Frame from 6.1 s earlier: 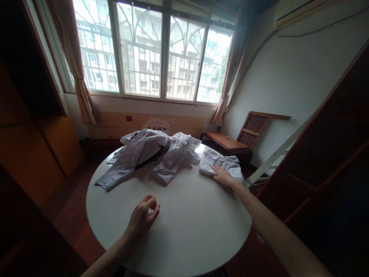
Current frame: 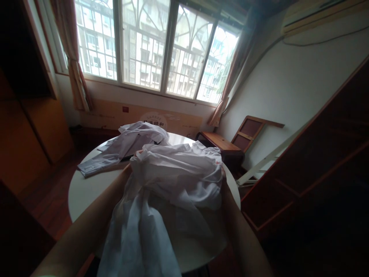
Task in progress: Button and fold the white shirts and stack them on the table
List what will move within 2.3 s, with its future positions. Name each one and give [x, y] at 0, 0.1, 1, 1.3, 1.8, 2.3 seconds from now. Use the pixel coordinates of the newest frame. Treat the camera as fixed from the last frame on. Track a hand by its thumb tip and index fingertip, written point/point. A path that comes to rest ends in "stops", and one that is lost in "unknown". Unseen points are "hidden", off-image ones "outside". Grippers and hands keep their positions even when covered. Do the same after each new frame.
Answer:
right hand: [216, 165]/[217, 160] [215, 166]/[216, 161] [218, 159]/[222, 152] [207, 160]/[210, 153] [203, 164]/[200, 160] [202, 164]/[199, 163]

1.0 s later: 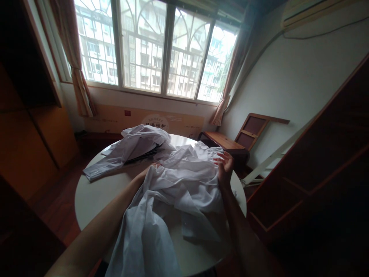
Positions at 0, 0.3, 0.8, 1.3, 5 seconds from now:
right hand: [220, 159]/[225, 153] [209, 161]/[212, 154] [206, 165]/[203, 161] [205, 165]/[201, 165] unknown

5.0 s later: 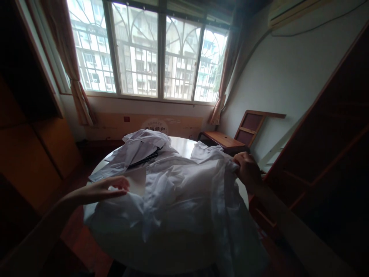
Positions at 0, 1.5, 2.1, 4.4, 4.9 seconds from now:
white button-up shirt: hidden [180, 203] [183, 203] [179, 175] [171, 197]
left hand: [127, 191]/[130, 192] [171, 174]/[172, 170] [185, 173]/[185, 178] [101, 146]/[99, 152] [134, 167]/[134, 164]

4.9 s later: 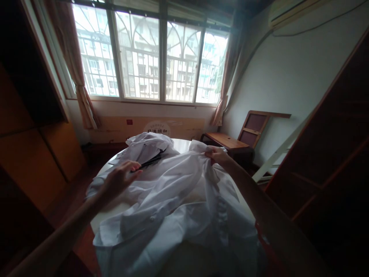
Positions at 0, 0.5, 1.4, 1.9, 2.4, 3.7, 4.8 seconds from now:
white button-up shirt: [176, 202] [175, 204] [177, 210] [179, 208] stops
left hand: [138, 171]/[138, 168] [160, 198]/[151, 208] [141, 181]/[139, 177] [128, 171]/[125, 173] [131, 174]/[128, 175] [170, 193]/[175, 187] [141, 177]/[138, 173]
right hand: [204, 153]/[204, 153] [184, 155]/[182, 142] [213, 197]/[210, 197] [227, 180]/[223, 178] [230, 176]/[228, 175] unknown

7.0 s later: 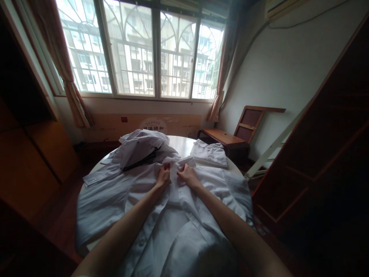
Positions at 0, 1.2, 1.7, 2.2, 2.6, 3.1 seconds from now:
left hand: [169, 165]/[173, 165] [174, 173]/[177, 172] [179, 168]/[177, 167] [177, 169]/[175, 169] stops
right hand: [177, 172]/[182, 169] [180, 164]/[178, 166] [178, 165]/[177, 167] stops

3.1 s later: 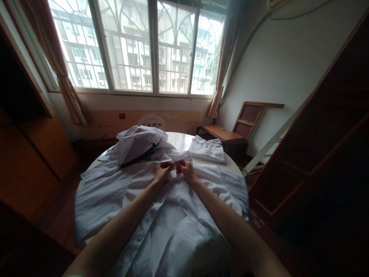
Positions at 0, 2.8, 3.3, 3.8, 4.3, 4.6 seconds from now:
left hand: [174, 166]/[173, 166] [172, 173]/[172, 174] [174, 173]/[173, 171] stops
right hand: [176, 163]/[175, 166] [180, 152]/[177, 151] [177, 175]/[176, 171] [181, 176]/[181, 175] [179, 162]/[179, 163] [179, 169]/[178, 171]

